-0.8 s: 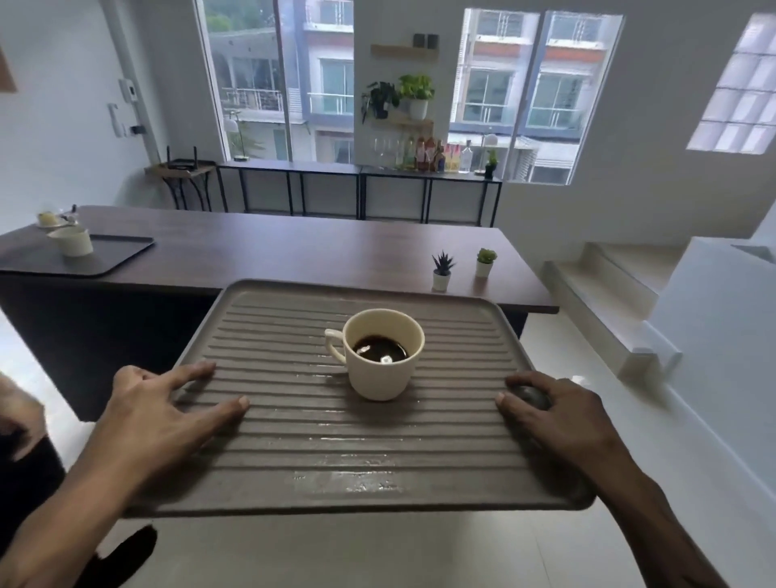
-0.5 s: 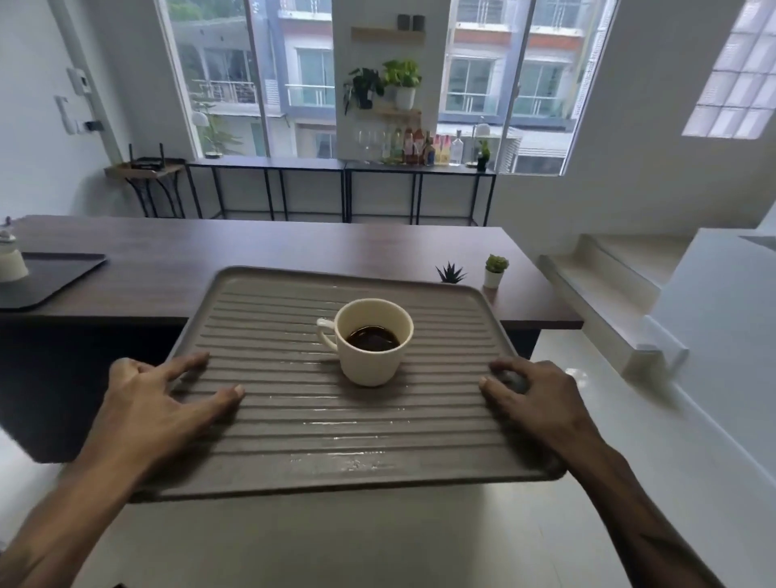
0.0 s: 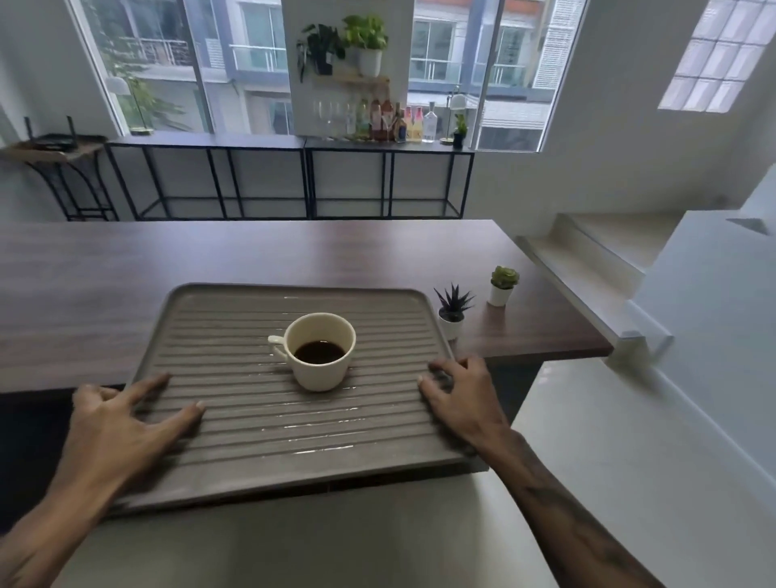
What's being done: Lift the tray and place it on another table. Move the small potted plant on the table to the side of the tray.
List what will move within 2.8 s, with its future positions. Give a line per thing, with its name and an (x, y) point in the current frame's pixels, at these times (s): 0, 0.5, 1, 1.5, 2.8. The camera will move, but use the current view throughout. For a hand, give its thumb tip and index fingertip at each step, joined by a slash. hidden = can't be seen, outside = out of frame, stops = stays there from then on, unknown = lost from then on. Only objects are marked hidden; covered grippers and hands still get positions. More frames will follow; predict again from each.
gray ribbed tray: (295, 386) (308, 305) (322, 302) (317, 291) (317, 291)
cream coffee cup: (320, 352) (320, 290) (332, 285) (332, 278) (332, 278)
spiky dark succulent in white pot: (451, 315) (451, 315) (451, 315) (451, 315) (448, 282)
round green succulent in white pot: (502, 286) (502, 286) (502, 286) (502, 286) (497, 259)
left hand: (200, 410)/(172, 378) (247, 317)/(218, 306) (266, 311)/(243, 300) (254, 305)/(230, 296) (458, 286)/(444, 279)
right hand: (419, 372)/(430, 358) (389, 306)/(398, 299) (397, 299)/(406, 296) (388, 279)/(394, 265) (479, 260)/(499, 256)

